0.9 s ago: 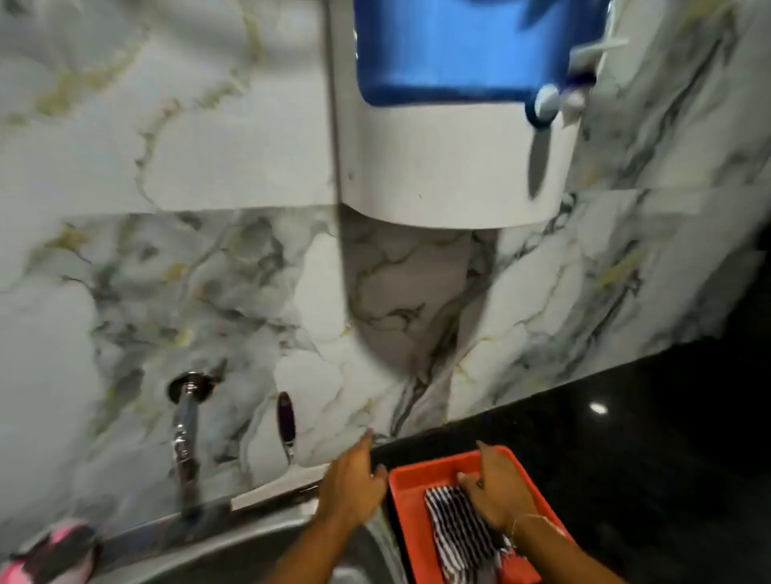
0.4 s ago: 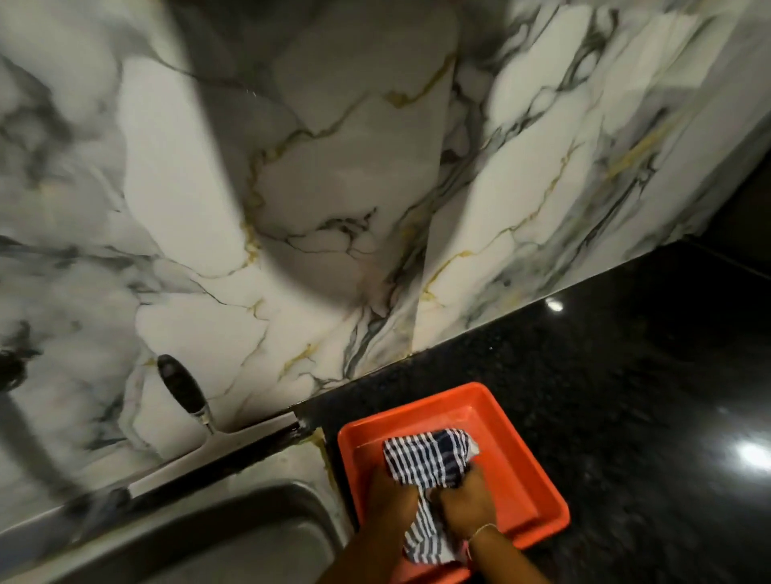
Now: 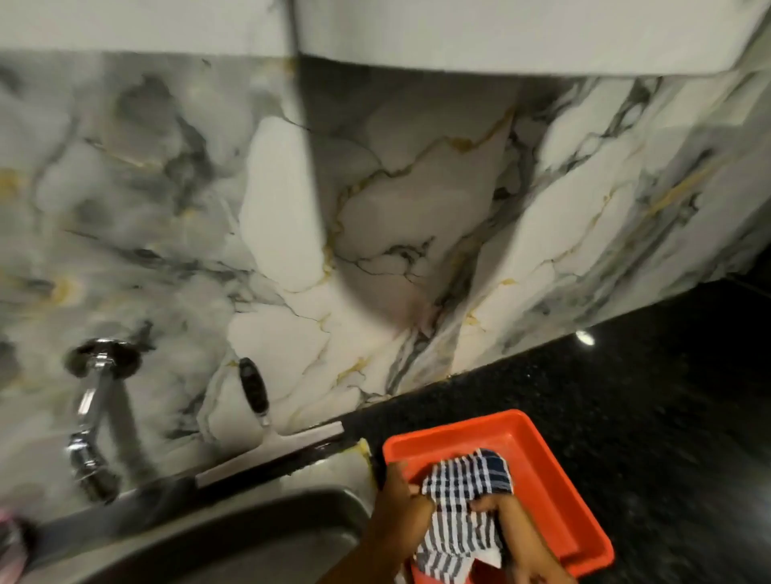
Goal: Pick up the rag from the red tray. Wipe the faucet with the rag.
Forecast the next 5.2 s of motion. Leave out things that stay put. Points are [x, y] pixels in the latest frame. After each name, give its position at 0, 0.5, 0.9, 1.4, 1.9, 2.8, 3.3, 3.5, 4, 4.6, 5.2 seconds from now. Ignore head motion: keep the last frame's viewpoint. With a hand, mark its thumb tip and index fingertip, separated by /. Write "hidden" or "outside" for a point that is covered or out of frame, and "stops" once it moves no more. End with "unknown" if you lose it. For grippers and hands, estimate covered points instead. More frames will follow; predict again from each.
navy and white striped rag: [460, 511] [36, 413] [22, 422] [58, 363] [27, 469] [60, 461] [115, 453] [27, 486] outside [10, 434] [83, 475]
left hand: [425, 498]/[412, 457] outside outside outside outside stops
right hand: [468, 513]/[455, 517] [36, 400]/[65, 392] [95, 372]/[40, 392] [15, 439]/[46, 395] [74, 427]/[57, 438] [39, 509]/[40, 514] [111, 451]/[142, 449] [38, 440]/[21, 466] [15, 445]/[32, 377] [77, 368]/[30, 391] [105, 434]/[89, 451]

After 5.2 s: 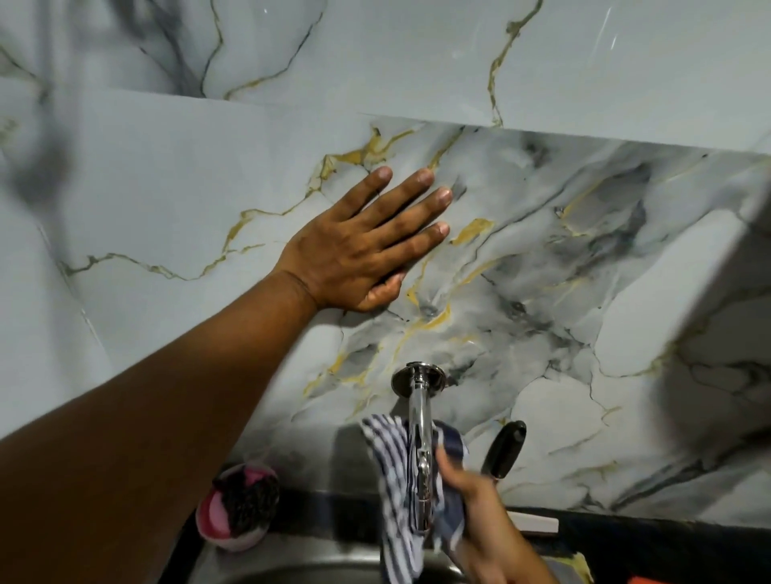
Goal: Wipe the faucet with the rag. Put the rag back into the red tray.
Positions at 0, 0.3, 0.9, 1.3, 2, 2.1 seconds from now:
navy and white striped rag: [407, 491] [402, 463] [401, 437] [463, 509] outside outside
left hand: [406, 254]/[446, 201] [405, 255]/[446, 200] [405, 256]/[444, 201] [406, 266]/[436, 207] outside outside
right hand: [417, 455]/[391, 461] [418, 430]/[386, 438] [419, 405]/[386, 416] [527, 475]/[532, 465] outside outside

